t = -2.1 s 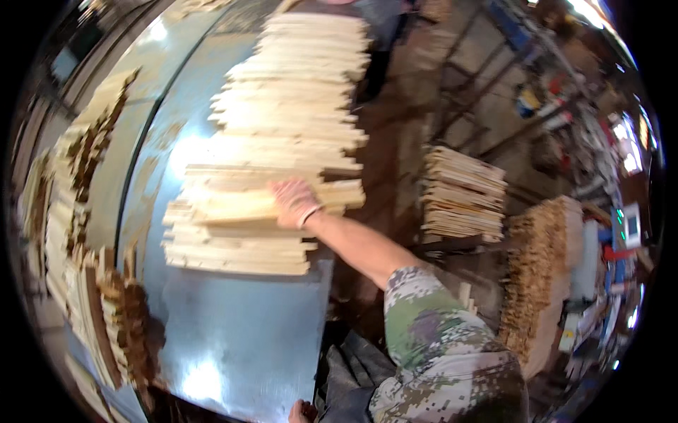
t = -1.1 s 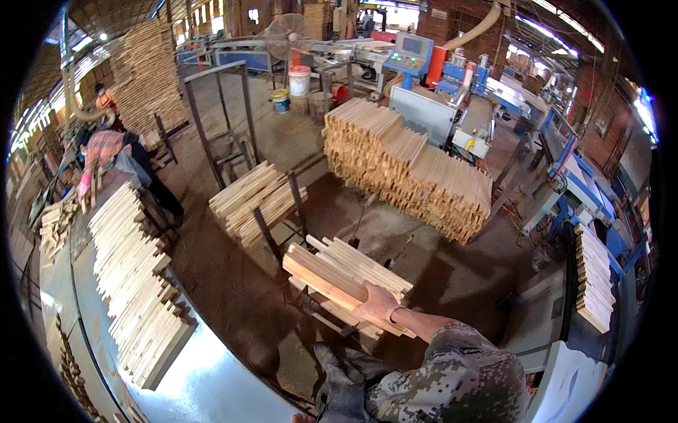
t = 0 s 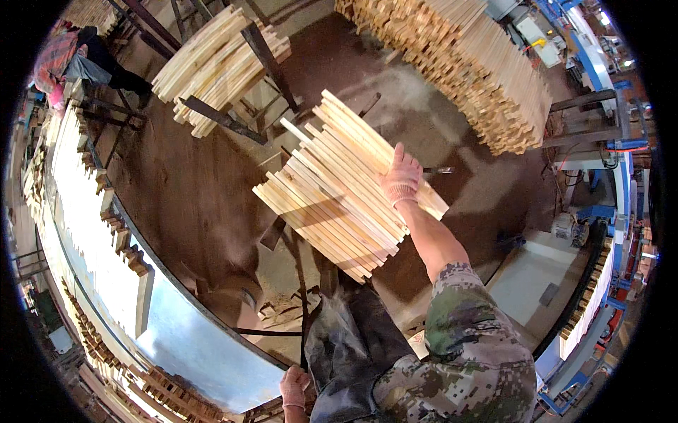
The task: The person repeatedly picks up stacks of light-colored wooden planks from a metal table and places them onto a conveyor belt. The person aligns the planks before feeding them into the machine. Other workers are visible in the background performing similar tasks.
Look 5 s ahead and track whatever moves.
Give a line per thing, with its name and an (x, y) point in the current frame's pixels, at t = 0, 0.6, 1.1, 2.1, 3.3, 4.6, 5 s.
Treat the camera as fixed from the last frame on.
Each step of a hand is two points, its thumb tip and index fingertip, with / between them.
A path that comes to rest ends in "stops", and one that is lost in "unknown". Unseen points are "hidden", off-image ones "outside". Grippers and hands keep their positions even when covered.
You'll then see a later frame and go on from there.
small bundle of pale wooden strips: (381, 152) (378, 152) (373, 166) hidden hidden hidden hidden
wide batch of pale wooden strips: (119, 277) (119, 277) (119, 277) (119, 277) (133, 306) outside outside
left hand: (296, 369)/(297, 375) (302, 364)/(307, 364) (301, 361)/(306, 358) (249, 370)/(252, 371) (172, 334)/(177, 338) outside outside
right hand: (380, 177)/(404, 146) (379, 179)/(400, 151) (364, 229)/(373, 214) (134, 240)/(129, 213) (120, 266)/(120, 256) outside outside

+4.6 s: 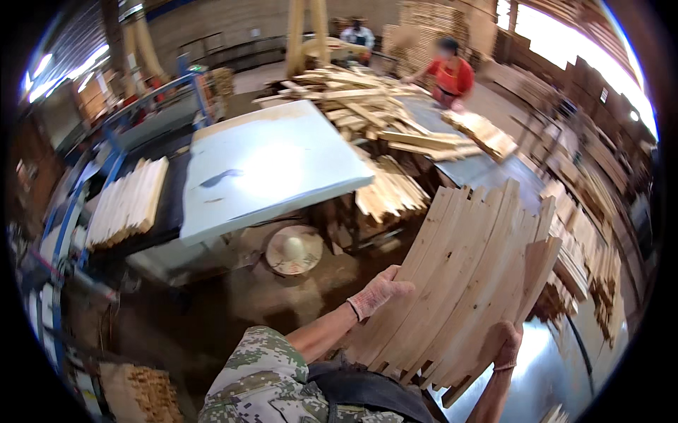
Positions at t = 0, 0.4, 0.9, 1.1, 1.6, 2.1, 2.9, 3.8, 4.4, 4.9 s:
wide batch of pale wooden strips: (458, 286) (310, 223) (257, 183) (243, 177) (191, 177) (169, 180) (166, 184) (167, 195) (156, 148) (156, 148)
left hand: (416, 288)/(414, 272) (277, 239)/(281, 234) (235, 197)/(239, 199) (224, 188)/(219, 191) (186, 191)/(173, 189) (180, 196)/(176, 189) (179, 198)/(174, 191) (91, 239)/(78, 238) (81, 233)/(74, 233) (153, 265)/(161, 270)
right hand: (508, 325)/(508, 314) (385, 222)/(383, 215) (308, 177)/(307, 177) (286, 169)/(288, 169) (218, 165)/(223, 165) (204, 168)/(221, 157) (198, 170)/(202, 157) (192, 178)/(200, 172) (202, 179)/(211, 174) (172, 229)/(182, 226)

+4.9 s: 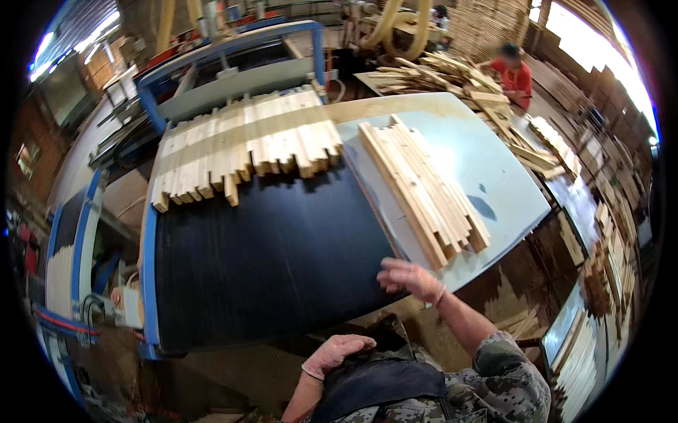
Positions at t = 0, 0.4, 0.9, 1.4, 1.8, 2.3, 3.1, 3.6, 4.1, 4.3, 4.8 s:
left hand: (357, 334)/(368, 335) (409, 333)/(409, 336) (501, 326)/(498, 327) (529, 287)/(525, 290) (556, 263)/(551, 264) (557, 240)/(551, 241) (568, 214)/(563, 217) (576, 214)/(569, 215) (587, 221)/(583, 216) (591, 223)/(587, 220) (588, 216)/(585, 209)
right hand: (391, 273)/(383, 260) (447, 341)/(445, 344) (477, 367)/(475, 372) (484, 360)/(480, 363) (524, 324)/(518, 328) (553, 279)/(547, 285) (568, 235)/(566, 236) (591, 234)/(593, 238) (599, 241)/(604, 247) (599, 239)/(604, 245) (592, 227)/(597, 233)

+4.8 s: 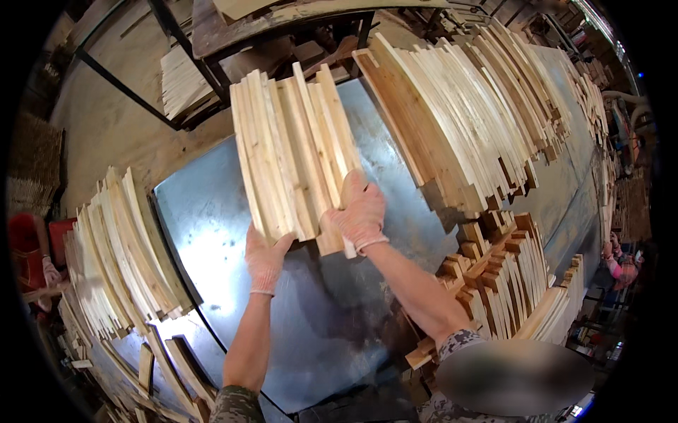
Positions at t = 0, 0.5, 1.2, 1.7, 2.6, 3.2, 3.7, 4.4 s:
batch of light wooden planks: (299, 157) (260, 220) (262, 206) (236, 211) (229, 225) (238, 230) (239, 228) (242, 225)
small stack of mixed wooden planks: (146, 245) (146, 245) (146, 245) (146, 245) (146, 245) (147, 244) (160, 235) (179, 217)
wide tan wooden plank: (143, 245) (143, 245) (143, 245) (143, 245) (143, 245) (148, 236) (154, 230) (183, 213)
left hand: (292, 237)/(262, 220) (271, 308)/(240, 294) (293, 264)/(275, 251) (249, 268)/(243, 260) (208, 254)/(202, 262) (168, 304)/(159, 310) (172, 291)/(159, 277) (178, 215)/(160, 221)
right hand: (334, 212)/(360, 173) (325, 248)/(343, 203) (341, 239)/(357, 199) (344, 238)/(359, 197) (262, 255)/(284, 224) (290, 242)/(304, 214) (287, 240)/(299, 213) (275, 228)/(295, 205)

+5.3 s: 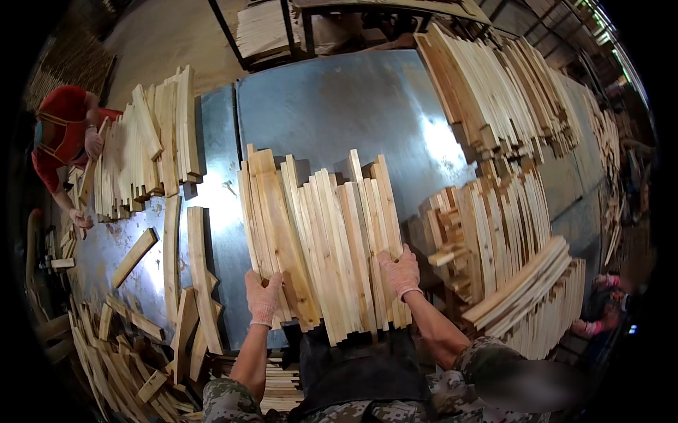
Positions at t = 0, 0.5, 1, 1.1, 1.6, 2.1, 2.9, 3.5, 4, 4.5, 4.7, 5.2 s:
batch of light wooden planks: (337, 245) (338, 264) (336, 265) (338, 269) (331, 313) (269, 421) outside outside outside outside outside outside
small stack of mixed wooden planks: (270, 238) (276, 251) (275, 252) (279, 255) (277, 304) (235, 399) outside outside outside outside outside outside
wide tan wooden plank: (282, 239) (286, 251) (286, 252) (290, 253) (291, 297) (242, 384) outside outside outside outside outside outside
left hand: (278, 273)/(257, 269) (265, 276)/(254, 266) (259, 266)/(256, 254) (266, 269)/(263, 258) (275, 324)/(274, 307) outside/(244, 415) outside outside outside outside outside outside
right hand: (379, 255)/(409, 246) (370, 263)/(406, 234) (400, 258)/(408, 238) (400, 263)/(405, 246) (405, 302)/(398, 285) (328, 354)/(304, 324) outside outside outside outside outside outside

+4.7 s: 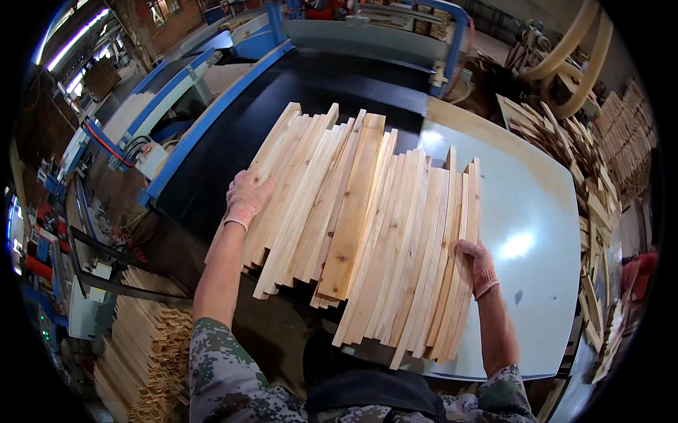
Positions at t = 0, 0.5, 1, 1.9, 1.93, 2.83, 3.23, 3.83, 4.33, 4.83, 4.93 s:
narrow bunch of pale wooden strips: (284, 192) (201, 144) (211, 147) (211, 147) (211, 147) (211, 147) (211, 147) hidden hidden hidden hidden
batch of light wooden planks: (381, 238) (252, 181) (261, 185) (270, 194) (270, 194) (270, 194) (270, 194) (270, 194) hidden hidden hidden
small stack of mixed wooden planks: (339, 208) (237, 160) hidden hidden hidden hidden hidden hidden hidden hidden hidden
wide tan wooden plank: (353, 206) (242, 158) (241, 155) (342, 235) (351, 239) (395, 254) (332, 211) hidden hidden hidden hidden
left hand: (272, 180)/(255, 167) (234, 165)/(228, 153) (234, 169)/(238, 157) (316, 253)/(350, 245) (323, 258)/(356, 250) (364, 284)/(369, 267) (262, 238)/(274, 226) (338, 257)/(357, 246) (440, 421)/(449, 415) outside outside
right hand: (459, 243)/(458, 232) (333, 187)/(340, 183) (318, 191)/(346, 199) (370, 250)/(379, 235) (372, 256)/(379, 240) (385, 267)/(385, 263) (319, 216)/(338, 219) (316, 337)/(320, 317) outside outside outside

